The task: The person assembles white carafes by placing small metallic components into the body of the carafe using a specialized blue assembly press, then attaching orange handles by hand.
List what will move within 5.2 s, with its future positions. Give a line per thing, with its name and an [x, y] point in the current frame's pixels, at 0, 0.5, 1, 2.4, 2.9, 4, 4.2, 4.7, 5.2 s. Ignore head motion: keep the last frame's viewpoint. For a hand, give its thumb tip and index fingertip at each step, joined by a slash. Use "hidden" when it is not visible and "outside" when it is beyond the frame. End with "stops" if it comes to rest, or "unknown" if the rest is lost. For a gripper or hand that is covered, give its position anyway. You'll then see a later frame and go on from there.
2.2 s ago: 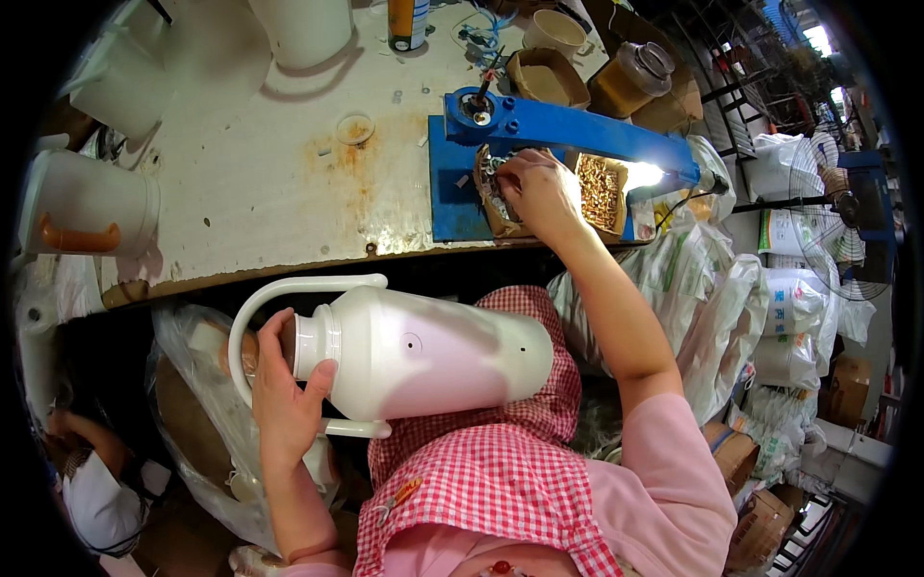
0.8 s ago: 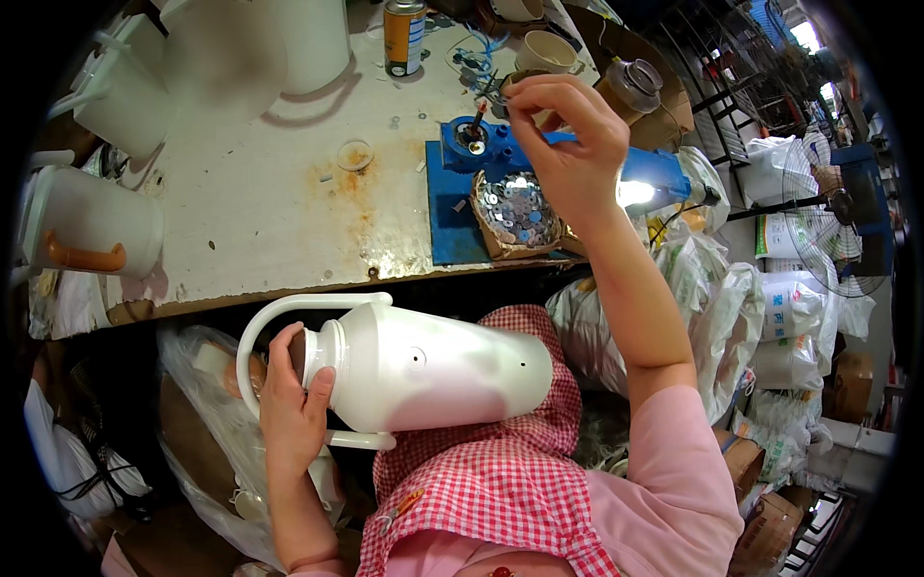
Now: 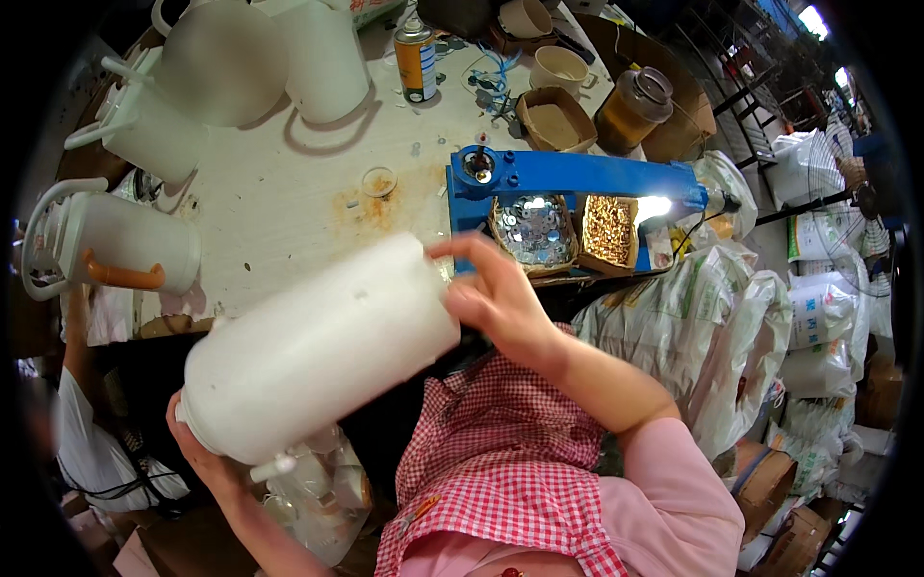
white carafe body: [321, 351] [428, 191] [522, 175] [528, 173] [527, 165] [571, 184] [566, 183] [521, 185] [528, 188]
orange handle: hidden hidden hidden hidden hidden [717, 381] [674, 370] [600, 122] [590, 130]
white sack of orange handles: [647, 320] [647, 320] [647, 320] [727, 362] [697, 354] [681, 353] stops
left hand: [190, 412]/[183, 388] [243, 231]/[246, 205] [366, 173]/[368, 152] [441, 134]/[432, 99] [447, 127]/[432, 97] [484, 149]/[468, 107] [506, 155]/[474, 107] [527, 158]/[484, 109] [530, 155]/[492, 114]
right hand: [445, 274]/[440, 253] [591, 182]/[574, 167] [663, 202]/[655, 181] [644, 378]/[654, 356] [611, 382]/[635, 364] [734, 374]/[750, 382] [675, 325]/[691, 298] [535, 108]/[548, 106] [521, 100]/[542, 111]

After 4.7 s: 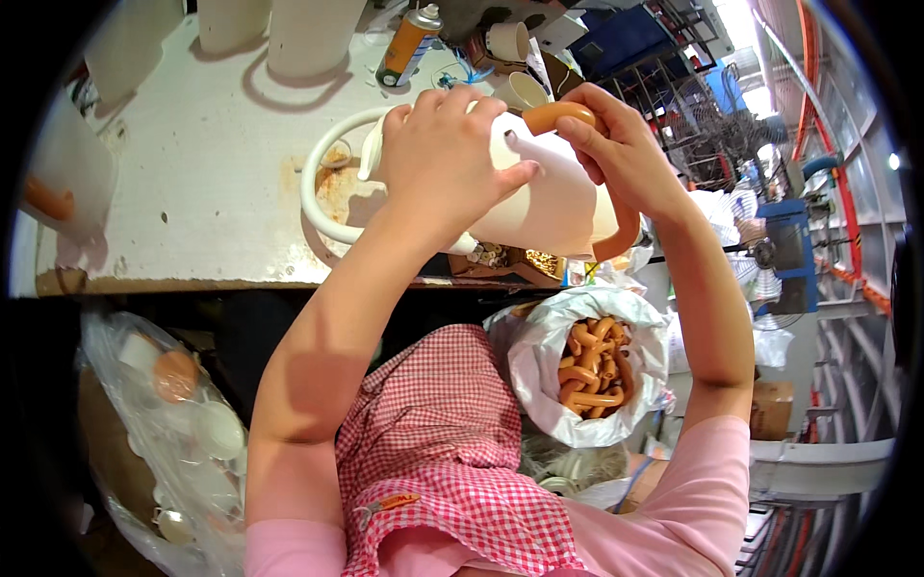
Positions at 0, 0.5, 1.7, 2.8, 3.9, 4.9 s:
white carafe body: [508, 185] [510, 189] [518, 188] [535, 189] [276, 294] [291, 301]
orange handle: [603, 151] [590, 155] [554, 129] [582, 102] [185, 222] [193, 251]
left hand: [522, 162]/[496, 108] [524, 160]/[498, 114] [519, 168]/[501, 110] [565, 108]/[528, 88] [135, 295]/[121, 280] [160, 319]/[134, 301]
right hand: [558, 123]/[558, 125] [541, 112]/[545, 126] [521, 141]/[544, 123] [617, 188]/[605, 179] [531, 245]/[531, 243] [546, 181]/[542, 173]

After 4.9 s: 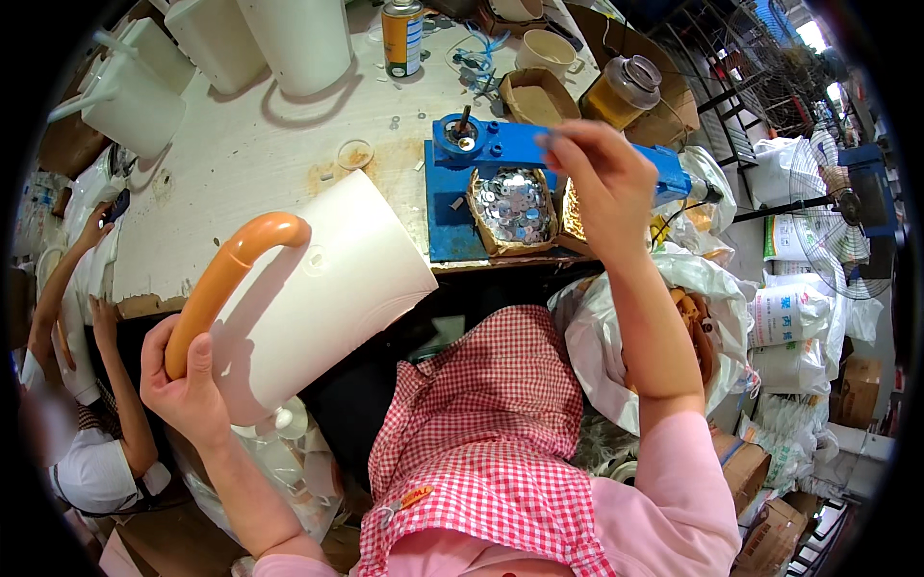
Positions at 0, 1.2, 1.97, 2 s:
small brass screw: [543, 140] [474, 104] stops
right hand: [556, 143]/[552, 134] [507, 202]/[504, 198] [491, 111]/[495, 110] [491, 112]/[496, 110]

